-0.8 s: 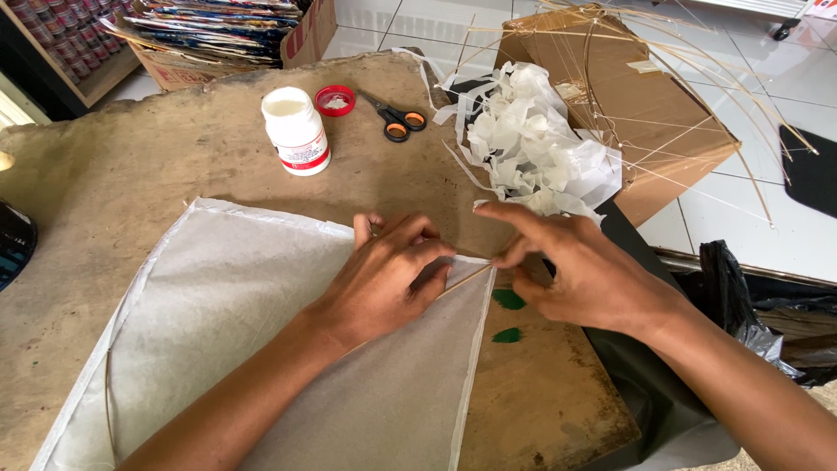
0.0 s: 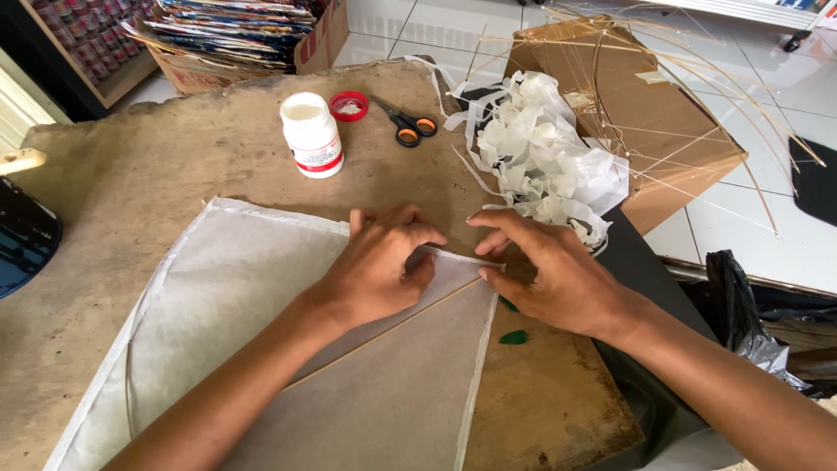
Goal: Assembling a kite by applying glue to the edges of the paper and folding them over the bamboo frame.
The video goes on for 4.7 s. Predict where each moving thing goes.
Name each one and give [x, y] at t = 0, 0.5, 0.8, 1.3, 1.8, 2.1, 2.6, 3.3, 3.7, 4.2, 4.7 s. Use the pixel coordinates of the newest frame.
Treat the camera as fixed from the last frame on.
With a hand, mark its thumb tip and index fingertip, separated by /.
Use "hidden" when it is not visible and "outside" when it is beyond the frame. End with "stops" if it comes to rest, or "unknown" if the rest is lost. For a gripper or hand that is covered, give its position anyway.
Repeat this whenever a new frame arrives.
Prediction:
white paper kite with bamboo frame: [298, 360] [293, 355] [293, 346] [291, 342] [290, 343] [292, 342] [294, 342] [290, 345] [293, 357] [298, 359] [308, 365]
left hand: [427, 260]/[440, 249] [389, 253]/[401, 246] [387, 254]/[392, 246] [385, 249]/[380, 251] [371, 247]/[377, 253] [371, 246]/[378, 255] [371, 247]/[374, 258] [368, 254]/[378, 245] [339, 259]/[352, 241] [290, 239]/[301, 230] [297, 246]/[308, 232]
right hand: [493, 277]/[467, 215] [471, 270]/[444, 223] [476, 273]/[449, 232] [475, 269]/[454, 233] [479, 273]/[451, 233] [480, 272]/[440, 229] [494, 284]/[448, 230] [472, 274]/[450, 226] [426, 265]/[407, 229] [434, 254]/[413, 234] [443, 250]/[421, 217]

